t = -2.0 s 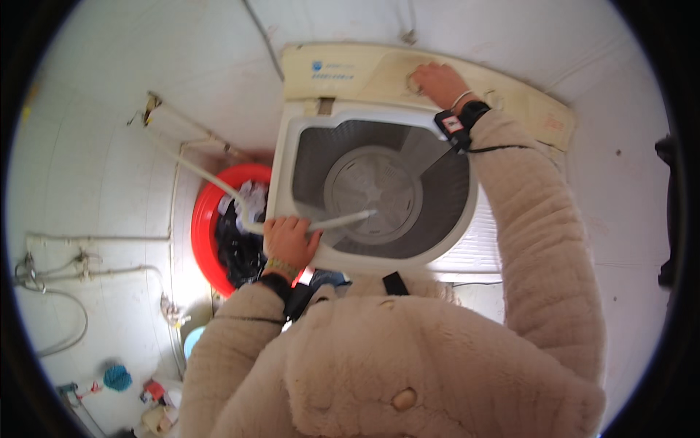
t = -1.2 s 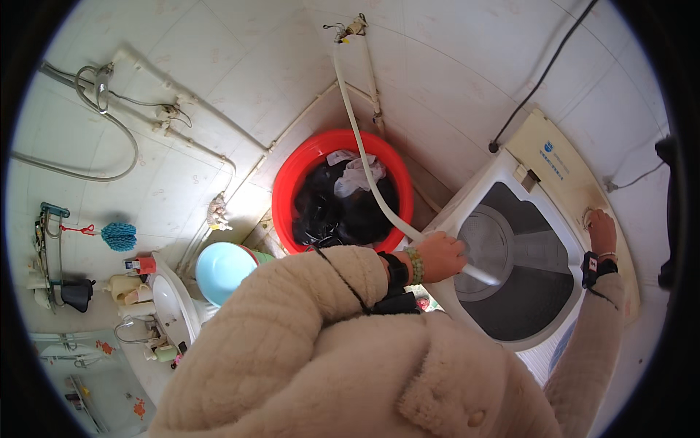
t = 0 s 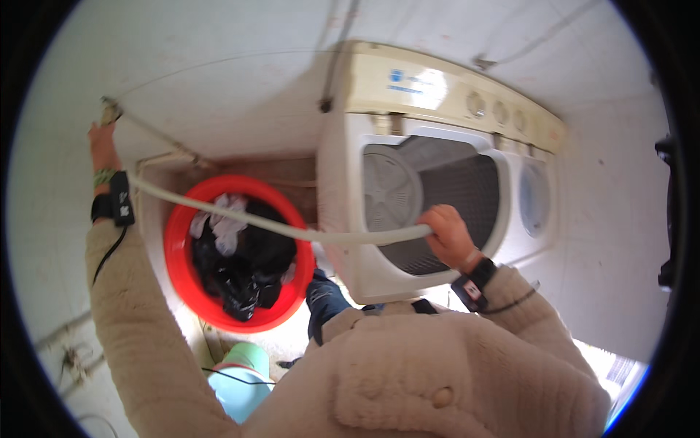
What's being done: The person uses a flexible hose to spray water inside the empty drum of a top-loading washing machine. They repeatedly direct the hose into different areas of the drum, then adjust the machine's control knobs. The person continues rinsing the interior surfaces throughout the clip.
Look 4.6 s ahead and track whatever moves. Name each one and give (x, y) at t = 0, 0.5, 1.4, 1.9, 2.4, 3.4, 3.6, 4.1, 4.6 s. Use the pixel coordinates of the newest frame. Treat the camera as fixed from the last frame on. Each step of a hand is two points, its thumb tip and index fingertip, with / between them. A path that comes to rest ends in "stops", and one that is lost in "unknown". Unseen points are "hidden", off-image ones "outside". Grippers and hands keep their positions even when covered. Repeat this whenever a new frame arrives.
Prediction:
white flexible hose: (268, 224) (281, 209) (318, 243) (312, 257) (321, 243) (319, 242) (312, 251) (326, 245) (327, 254)
cream wash timer knob: (476, 105) (476, 105) (462, 114) (461, 113) (459, 111) (458, 111) (459, 112) (457, 110) (457, 107)
left hand: (109, 130)/(100, 123) (369, 239)/(386, 212) (372, 266)/(387, 247) (369, 264)/(381, 243) (378, 271)/(393, 254) (377, 251)/(387, 231) (379, 244)/(387, 224) (408, 238)/(417, 215) (412, 237)/(421, 214)
right hand: (428, 235)/(422, 225) (408, 214)/(403, 204) (461, 109)/(464, 106) (457, 109)/(461, 107) (457, 105)/(459, 105) (454, 101)/(455, 98) stops

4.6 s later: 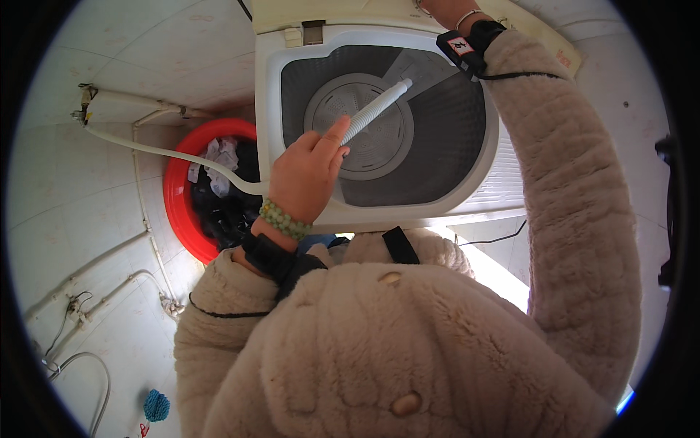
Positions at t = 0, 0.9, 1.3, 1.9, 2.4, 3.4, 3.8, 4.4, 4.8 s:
white flexible hose: (225, 172) (228, 172) (225, 174) (231, 170) (213, 173) (213, 162) (215, 176) (219, 162) (173, 176)
cream wash timer knob: (422, 5) (424, 3) (422, 3) (428, 10) hidden hidden hidden (422, 3) (437, 6)
left hand: (343, 151)/(347, 120) (347, 157)/(357, 127) (349, 155)/(355, 123) (307, 147)/(313, 117) (294, 160)/(302, 138) (288, 169)/(295, 145) (293, 178)/(302, 153) (296, 174)/(301, 149) (254, 182)/(251, 145)
right hand: (422, 1)/outside (425, 1)/outside (428, 1)/outside (426, 0)/outside (423, 1)/outside (423, 0)/outside (423, 2)/(424, 1) (421, 8)/outside (649, 191)/(647, 179)

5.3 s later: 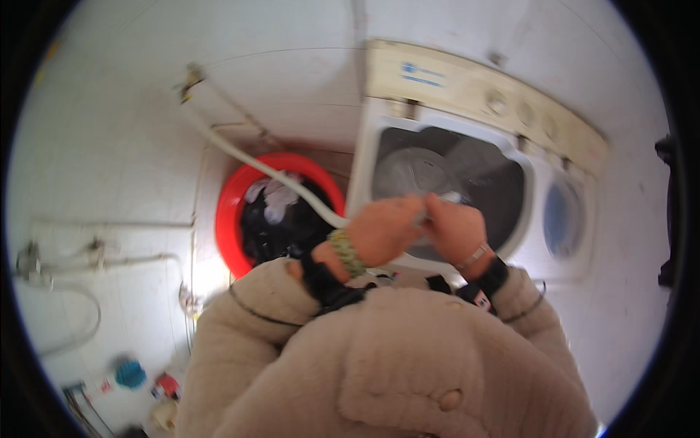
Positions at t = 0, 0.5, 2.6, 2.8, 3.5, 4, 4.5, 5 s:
white flexible hose: (297, 189) (314, 208) (308, 201) (305, 202) (302, 203) (304, 201) stops
left hand: (414, 226)/(413, 203) (185, 87)/(175, 88) (371, 245)/(370, 228) (369, 245)/(369, 229) (369, 239)/(369, 223) (371, 241)/(372, 222) (365, 240)/(366, 223) (367, 236)/(366, 219)
right hand: (423, 220)/(430, 211) (460, 249)/(462, 236) (529, 120)/(524, 112) (529, 119)/(523, 111) (482, 97)/(492, 108) (522, 125)/(522, 114) (519, 120)/(523, 112) (514, 116)/(522, 111)

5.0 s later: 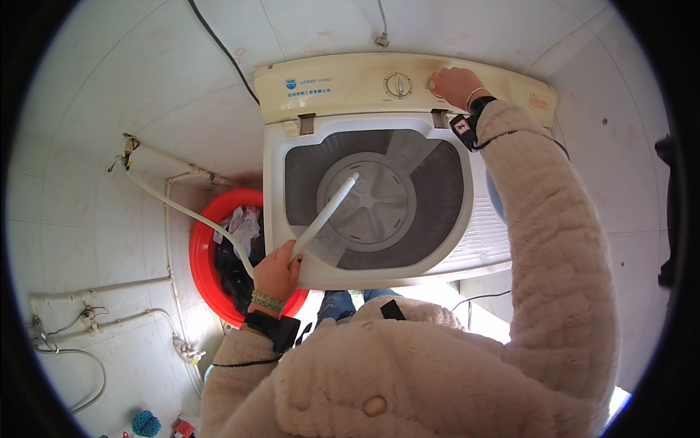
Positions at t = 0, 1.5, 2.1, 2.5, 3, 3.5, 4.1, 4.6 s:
left hand: (298, 258)/(293, 242) (302, 254)/(298, 235) (301, 257)/(312, 239) stops
right hand: (433, 91)/(441, 83) (479, 237)/(483, 244) (479, 240)/(482, 247) (479, 240)/(482, 247) (479, 239)/(481, 245) (477, 238)/(480, 243) (479, 238)/(482, 241) (528, 233)/(548, 186)

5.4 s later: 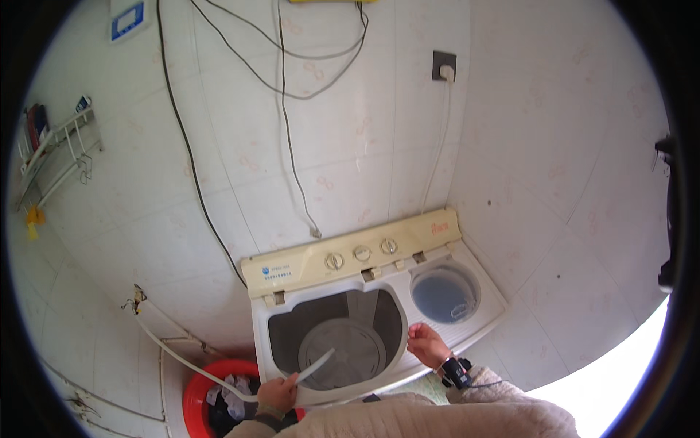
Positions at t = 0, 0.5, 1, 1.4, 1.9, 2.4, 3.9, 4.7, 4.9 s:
white flexible hose: (224, 384) (222, 384) (229, 385) (232, 385) (234, 386) (233, 386) (239, 381) stops
right hand: (407, 344)/(411, 330) (414, 345)/(413, 338) (429, 347)/(426, 350) (425, 355)/(427, 363) (425, 356)/(428, 363) (423, 361)/(428, 364) stops

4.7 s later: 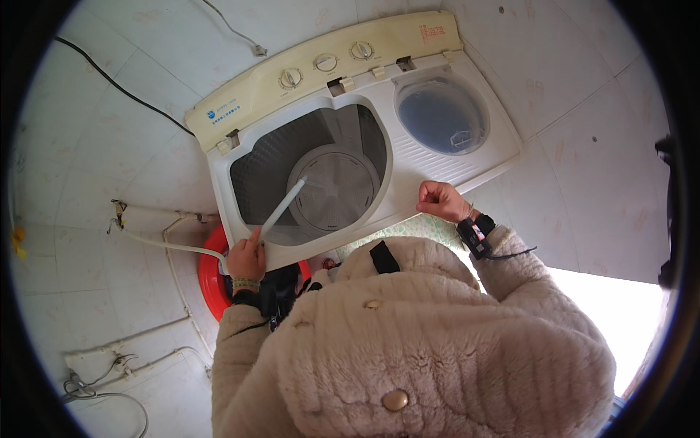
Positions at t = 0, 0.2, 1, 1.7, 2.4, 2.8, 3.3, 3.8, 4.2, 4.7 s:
white flexible hose: (215, 254) (216, 254) (214, 257) (212, 256) (212, 258) (212, 257) (212, 257) (207, 265) (236, 237) (257, 242)
left hand: (258, 246)/(259, 229) (259, 246)/(258, 228) (261, 244)/(261, 226) (263, 244)/(262, 226) (263, 243)/(263, 227) (264, 243)/(264, 228) (264, 242)/(264, 228) (282, 241)/(280, 225) (161, 214)/(153, 213) (126, 225)/(122, 229)

